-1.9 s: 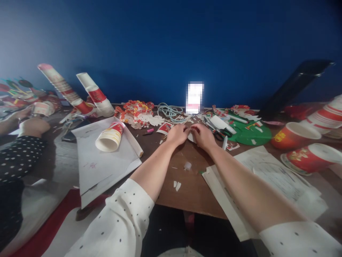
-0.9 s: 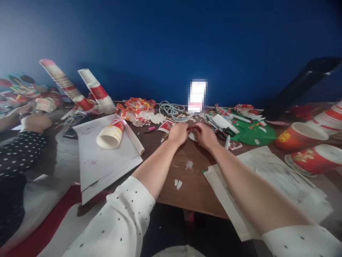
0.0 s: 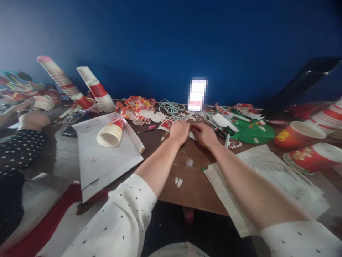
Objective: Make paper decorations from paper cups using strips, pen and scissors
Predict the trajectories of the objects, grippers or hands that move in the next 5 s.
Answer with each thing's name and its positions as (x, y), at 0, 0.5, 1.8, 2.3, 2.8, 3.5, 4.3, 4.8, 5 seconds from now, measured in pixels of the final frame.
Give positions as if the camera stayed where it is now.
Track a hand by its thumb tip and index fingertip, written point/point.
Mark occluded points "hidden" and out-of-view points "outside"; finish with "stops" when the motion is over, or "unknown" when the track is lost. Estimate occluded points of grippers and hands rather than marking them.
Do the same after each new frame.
left hand: (188, 127)/(189, 129) (189, 127)/(189, 129) (191, 125)/(190, 127) (190, 126)/(189, 127) (191, 126)/(189, 127) (188, 119)/(186, 126) (190, 128)/(189, 127) stops

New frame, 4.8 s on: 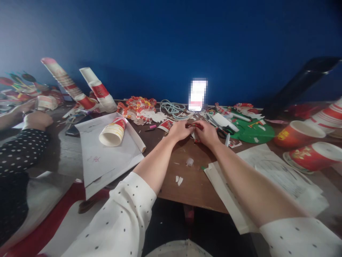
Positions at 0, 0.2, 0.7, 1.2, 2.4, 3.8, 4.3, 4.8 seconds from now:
red and white paper cup flower: (194, 133) (194, 133) (193, 120) (199, 120) (193, 124) (196, 121) (196, 122) (202, 119)
left hand: (193, 127)/(192, 126) (191, 129)/(193, 127) (185, 120)/(185, 120) (195, 124)/(191, 120) (190, 117)/(191, 115) (193, 120)/(193, 117) (192, 117)/(193, 117) (197, 120)/(197, 123)
right hand: (194, 127)/(191, 124) (193, 127)/(191, 123) (203, 115)/(209, 111) unknown

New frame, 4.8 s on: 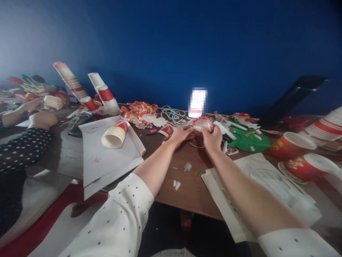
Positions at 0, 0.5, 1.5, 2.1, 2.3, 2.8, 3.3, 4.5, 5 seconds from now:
red and white paper cup flower: (201, 126) (201, 126) (199, 127) (199, 126) (199, 127) (199, 127) (198, 128) (197, 127) (194, 130)
left hand: (196, 127)/(196, 129) (194, 129)/(193, 127) (194, 131)/(193, 130) (193, 129)/(194, 128) (192, 128)/(194, 129) (193, 129)/(193, 130) (196, 129)/(191, 131) (198, 128)/(193, 128) (190, 127)/(189, 122)
right hand: (203, 127)/(206, 125) (203, 127)/(206, 125) (201, 127)/(204, 126) (202, 127)/(205, 125) (201, 128)/(204, 126) (201, 128)/(204, 126) (200, 128)/(203, 126) (198, 129)/(201, 126) (192, 131)/(195, 126)

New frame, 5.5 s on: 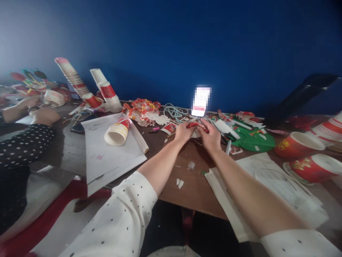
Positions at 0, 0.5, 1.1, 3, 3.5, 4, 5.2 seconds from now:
red and white paper cup flower: (197, 131) (197, 132) (197, 133) (197, 127) (194, 124) (196, 126) (197, 126)
right hand: (198, 126)/(200, 119) (200, 125)/(199, 121) (197, 126)/(198, 120) (200, 127)/(204, 122) (197, 127)/(198, 122) (205, 123)/(203, 124) (206, 128)/(205, 124)

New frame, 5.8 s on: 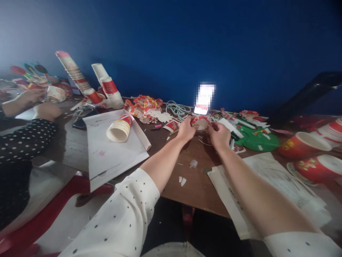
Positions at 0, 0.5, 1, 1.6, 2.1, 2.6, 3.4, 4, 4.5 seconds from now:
right hand: (208, 126)/(208, 122) (206, 125)/(209, 121) (205, 126)/(209, 121) (205, 125)/(208, 121) (209, 121)/(208, 117) (209, 120)/(207, 116) (204, 124)/(202, 126) (202, 124)/(205, 125) (202, 126)/(206, 124)

